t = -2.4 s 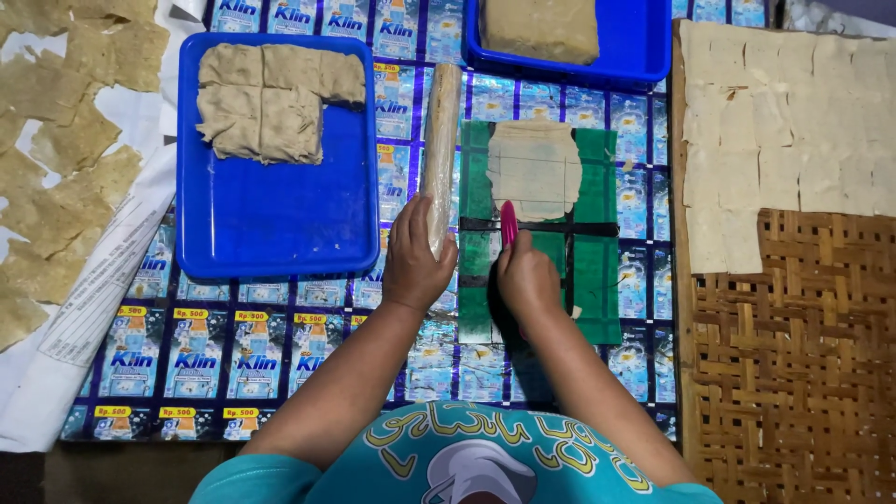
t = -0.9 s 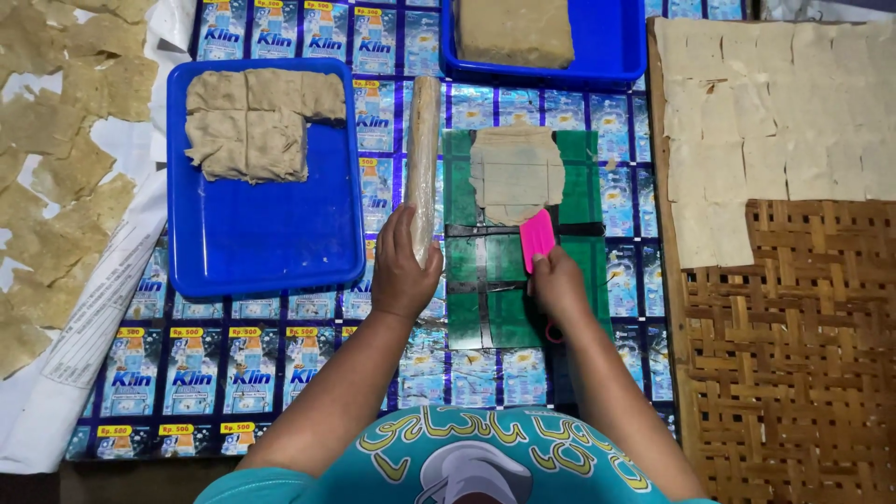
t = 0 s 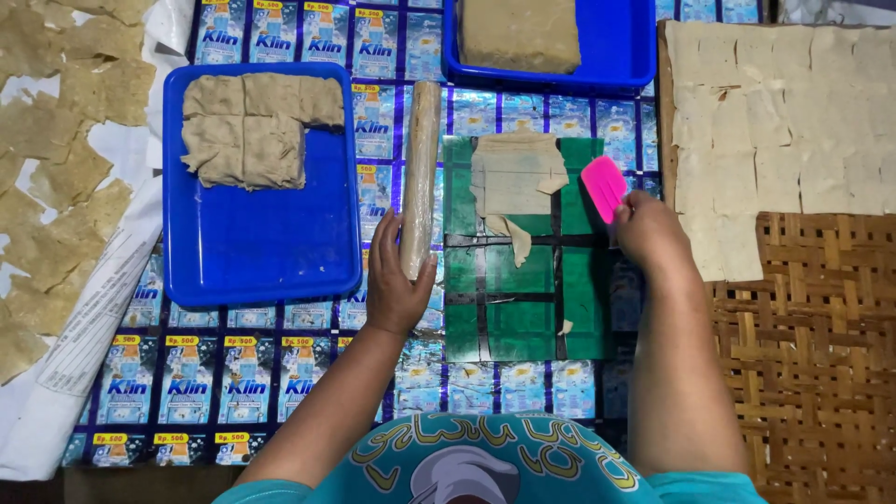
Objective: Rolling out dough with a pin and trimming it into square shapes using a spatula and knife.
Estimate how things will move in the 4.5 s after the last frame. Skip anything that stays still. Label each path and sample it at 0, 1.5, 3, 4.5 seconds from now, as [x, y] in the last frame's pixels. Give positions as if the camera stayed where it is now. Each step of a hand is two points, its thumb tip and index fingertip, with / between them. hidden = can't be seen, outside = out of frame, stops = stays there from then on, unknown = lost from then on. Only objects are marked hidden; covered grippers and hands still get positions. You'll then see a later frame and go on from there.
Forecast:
pink plastic spatula: [616, 213] [611, 220] [597, 229] [608, 244]
thin cut dough square: [515, 193] [515, 193] [498, 178] [873, 248]
left hand: [430, 255]/[404, 218] [472, 229]/[467, 199] [503, 163]/[492, 160] [656, 355]/[661, 308]
right hand: [623, 213]/[622, 209] [620, 230]/[599, 221] [591, 229]/[599, 230] [893, 262]/outside

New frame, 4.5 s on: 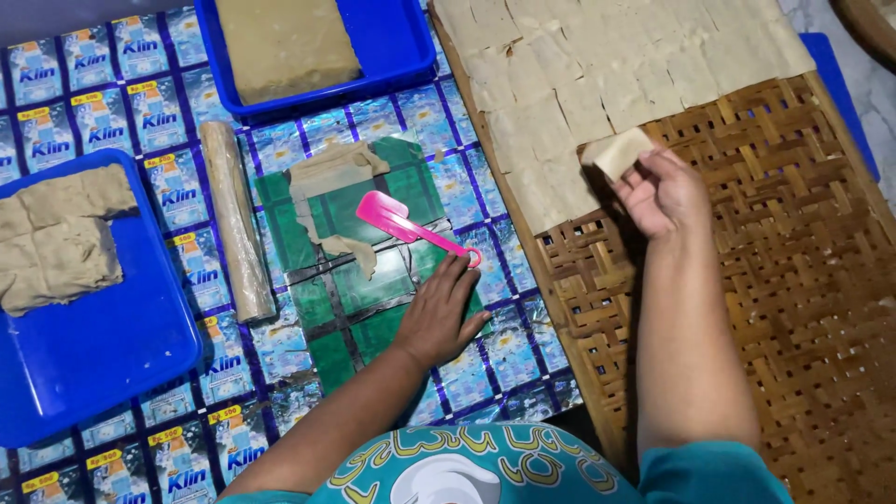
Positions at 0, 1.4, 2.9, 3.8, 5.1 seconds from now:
pink plastic spatula: [414, 230] [414, 230] [371, 191] [376, 235] [361, 184]
thin cut dough square: [617, 151] [609, 166] [584, 181] stops
beige working piece of dough: [333, 172] [333, 172] [333, 172] [333, 172] [307, 177]
left hand: [488, 312]/[476, 268] [492, 308]/[478, 266] [359, 317]/[320, 282] [352, 316]/[317, 284] [338, 324]/[300, 290]
right hand: [645, 156]/[647, 143] [642, 194]/[647, 176] [381, 202]/[373, 178] [411, 245]/[377, 232] [388, 195]/[366, 176]

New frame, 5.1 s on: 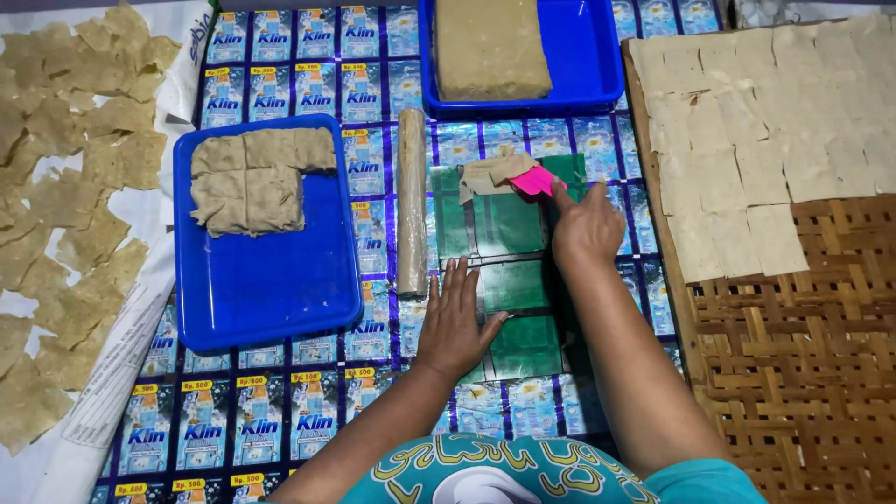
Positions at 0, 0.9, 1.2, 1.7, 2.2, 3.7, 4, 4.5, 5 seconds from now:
plastic-wrapped wooden rolling pin: [412, 203] [412, 203] [412, 203] [412, 203] [412, 203] [501, 197] [500, 203] [501, 229] [506, 220]
pink plastic spatula: [557, 193] [507, 197] [566, 203] [586, 188] [565, 192] [519, 302] stops
beige working piece of dough: [497, 175] [517, 168] [512, 170] [507, 178] [505, 193] [501, 207] stops
left hand: [507, 314]/[476, 274] [501, 303]/[477, 263] [482, 264]/[482, 233] [478, 180]/[474, 166] [483, 203]/[486, 203] [461, 160]/[450, 124] [464, 175]/[454, 148] [464, 234]/[455, 202] [473, 197]/[459, 170]
right hand: [575, 210]/[555, 187] [520, 221]/[511, 193] [571, 236]/[569, 198] [593, 190]/[587, 184] [588, 196]/[574, 189] [537, 153]/[534, 123] [535, 169]/[538, 141] [533, 223]/[550, 185] [540, 189]/[552, 160]

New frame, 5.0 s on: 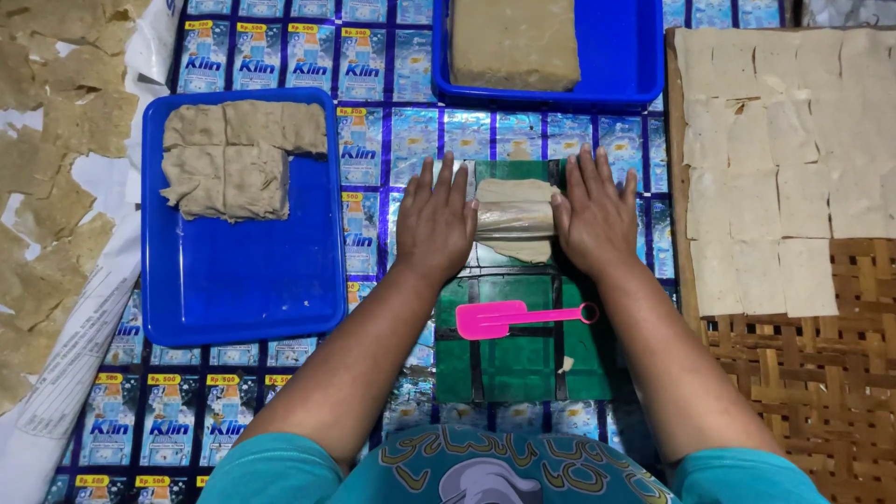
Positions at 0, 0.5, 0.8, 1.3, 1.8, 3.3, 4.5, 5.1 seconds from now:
plastic-wrapped wooden rolling pin: [514, 220] [500, 186] [501, 203] [504, 243] [502, 215] [512, 253] [505, 237] [406, 203]
left hand: [478, 201]/[464, 168] [445, 144]/[426, 94] [450, 188]/[436, 141] [458, 273]/[451, 230] [460, 202]/[446, 168] [463, 279]/[452, 235] [457, 264]/[444, 220] [408, 277]/[384, 249]
right hand: [554, 194]/[572, 159] [544, 130]/[553, 80] [546, 167]/[556, 119] [545, 251]/[560, 202] [536, 192]/[556, 153] [540, 265]/[566, 218] [532, 265]/[543, 225] [518, 357]/[521, 312]

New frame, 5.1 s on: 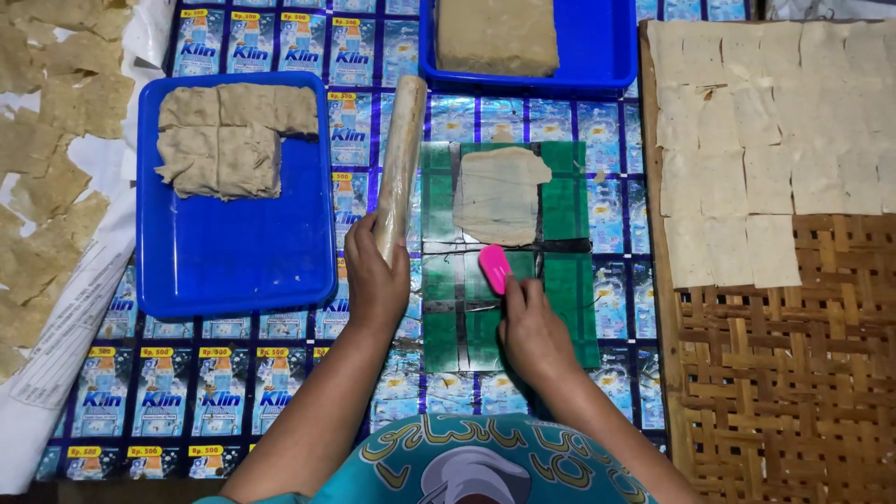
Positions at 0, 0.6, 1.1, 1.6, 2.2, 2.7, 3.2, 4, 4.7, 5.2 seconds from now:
pink plastic spatula: [505, 288] [542, 272] [538, 249] [537, 211] [504, 220] [476, 266] [474, 235] [607, 180] [613, 168] [576, 165]
left hand: [400, 243]/[377, 215] [403, 245]/[390, 215] [405, 244]/[393, 214] [405, 245]/[393, 215] [407, 249]/[393, 220] [405, 249]/[393, 218] [407, 248]/[394, 216] stops
right hand: [508, 323]/[510, 279] [539, 281]/[548, 282] [538, 260]/[545, 257] [536, 220]/[544, 220] [504, 231]/[515, 229] [476, 280]/[487, 276] [475, 245]/[486, 241] [602, 194]/[600, 181] [608, 172]/[606, 177] [567, 172]/[570, 174]

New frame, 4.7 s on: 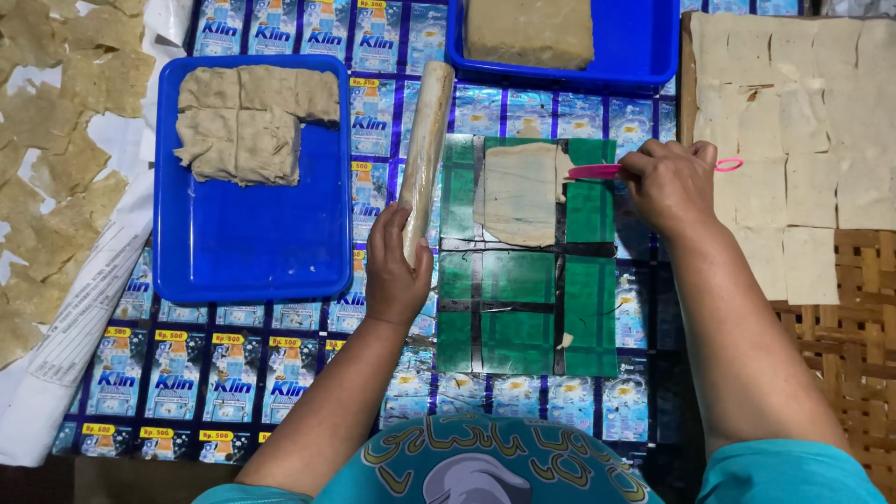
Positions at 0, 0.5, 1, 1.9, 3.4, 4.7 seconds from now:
pink plastic spatula: [637, 169] [598, 164] [542, 168] [598, 218] [603, 265] [589, 220]
left hand: [422, 242]/[410, 211] [420, 241]/[409, 210] [419, 242]/[408, 211] [417, 241]/[406, 211] [419, 247]/[408, 216] [536, 225]/[530, 191]
right hand: [631, 172]/[628, 178] [588, 170]/[590, 172] [534, 178]/[535, 173] [591, 223]/[593, 225] [590, 260]/[597, 274] [593, 223]/[583, 229]

